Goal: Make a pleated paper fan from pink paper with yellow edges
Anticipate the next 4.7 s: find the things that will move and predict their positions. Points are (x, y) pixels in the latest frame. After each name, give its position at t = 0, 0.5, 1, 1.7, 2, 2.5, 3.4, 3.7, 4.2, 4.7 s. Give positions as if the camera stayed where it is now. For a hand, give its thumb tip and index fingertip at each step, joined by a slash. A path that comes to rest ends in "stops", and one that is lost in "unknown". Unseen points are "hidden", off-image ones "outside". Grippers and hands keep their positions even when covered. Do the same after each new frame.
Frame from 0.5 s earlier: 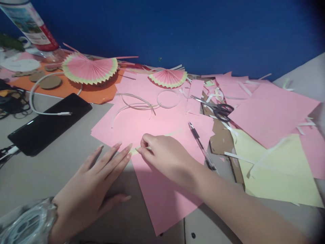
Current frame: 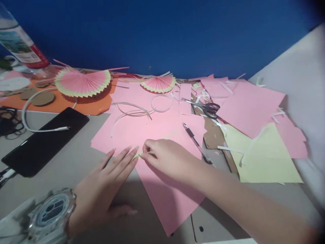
pink paper sheet with yellow edge: (172, 184) (166, 182) (167, 184) (168, 190) (168, 188) (162, 181) stops
narrow yellow paper strip: (139, 156) (140, 154) (142, 154) (143, 155) (144, 154) stops
left hand: (134, 202)/(140, 157) (136, 210)/(140, 158) (131, 205)/(141, 159) (132, 205)/(139, 163) (140, 204)/(144, 160) (137, 212)/(142, 161) (136, 211)/(141, 160) (139, 198)/(144, 155) (135, 198)/(138, 158) (138, 202)/(145, 159)
right hand: (144, 152)/(151, 157) (148, 147)/(159, 157) (150, 150)/(156, 156) (150, 152)/(157, 157) (149, 151)/(156, 157) (151, 153)/(156, 157) (151, 153)/(156, 157) (151, 153)/(157, 157) (151, 151)/(157, 157) (150, 151)/(157, 157)

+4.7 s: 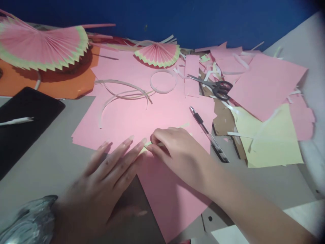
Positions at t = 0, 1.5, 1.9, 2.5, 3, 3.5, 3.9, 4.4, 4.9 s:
left hand: (143, 205)/(148, 157) (143, 207)/(147, 155) (142, 210)/(148, 157) (138, 215)/(149, 162) (140, 215)/(143, 157) (140, 210)/(146, 155) (141, 209)/(143, 156) (141, 208)/(143, 157) (138, 203)/(146, 155)
right hand: (152, 144)/(162, 151) (153, 141)/(163, 147) (153, 140)/(161, 146) (153, 139)/(162, 145) (152, 138)/(161, 145) (150, 142)/(156, 146) stops

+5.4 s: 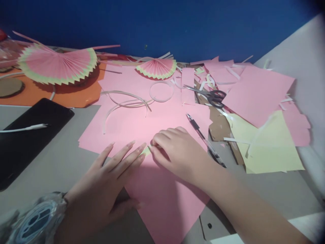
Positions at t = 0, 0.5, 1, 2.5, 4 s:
pink paper sheet with yellow edge: (166, 188) (166, 187) (165, 189) (161, 187) (159, 188)
narrow yellow paper strip: (146, 151) (146, 151) (147, 150) (142, 153) (140, 154)
left hand: (139, 195)/(147, 155) (139, 197)/(146, 157) (141, 200)/(148, 156) (139, 213)/(146, 166) (139, 217)/(147, 167)
right hand: (152, 147)/(156, 150) (156, 143)/(162, 145) (154, 144)/(161, 149) (159, 139)/(165, 147) (156, 140)/(158, 144)

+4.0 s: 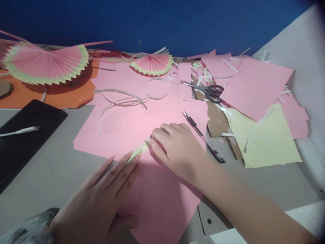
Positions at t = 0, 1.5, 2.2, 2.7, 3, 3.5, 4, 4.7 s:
left hand: (139, 216)/(145, 167) (139, 200)/(142, 153) (140, 199)/(146, 160) (138, 196)/(146, 160) (140, 200)/(146, 159) (141, 199)/(146, 160) (138, 197)/(145, 161) (141, 203)/(146, 160)
right hand: (153, 138)/(156, 142) (149, 137)/(151, 141) (150, 137)/(151, 140) (154, 133)/(157, 139) (155, 133)/(158, 139) (153, 133)/(154, 138) (152, 133)/(153, 137) (154, 132)/(156, 132)

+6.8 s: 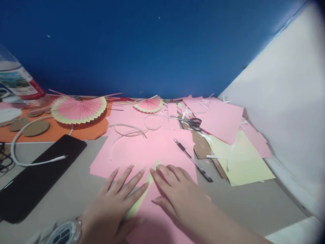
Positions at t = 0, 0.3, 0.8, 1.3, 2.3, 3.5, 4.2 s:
pink paper sheet with yellow edge: (164, 211) (165, 215) (163, 201) (151, 173) (150, 179) (158, 202) (158, 202)
narrow yellow paper strip: (141, 197) (139, 198) (135, 193) (144, 193) (152, 206) (159, 241) (159, 241)
narrow yellow paper strip: (125, 135) (125, 135) (125, 135) (125, 135) (125, 135) (135, 179) (150, 170)
left hand: (138, 212)/(150, 185) (143, 220)/(150, 184) (138, 212)/(144, 180) (139, 223)/(147, 188) (132, 192)/(139, 169) (130, 182)/(122, 198) (127, 179)/(119, 192)
right hand: (155, 196)/(151, 172) (155, 196)/(152, 172) (181, 174)/(182, 177) (144, 165)/(133, 152) (149, 146)/(146, 147) (140, 196)/(136, 166) (152, 168)/(148, 167)

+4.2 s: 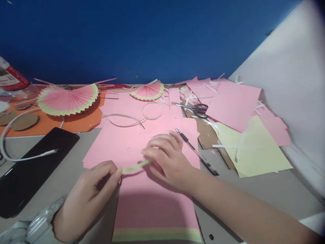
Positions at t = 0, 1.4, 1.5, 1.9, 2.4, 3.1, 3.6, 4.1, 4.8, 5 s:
narrow yellow paper strip: (147, 162) (137, 152) (136, 150) (136, 151) (146, 147) (151, 129) (163, 129) (163, 131) (159, 159) (161, 171)
left hand: (122, 172)/(113, 187) (124, 172)/(131, 170) (125, 172)/(131, 167) (123, 173)/(129, 170) (129, 183)/(130, 190) unknown
right hand: (148, 161)/(144, 159) (140, 171)/(125, 162) (140, 168)/(126, 159) (138, 169)/(126, 161) (137, 174)/(134, 173) (171, 123)/(167, 129) (176, 123)/(172, 130) (174, 128)/(169, 136) (168, 178)/(165, 176) (178, 170)/(156, 159)

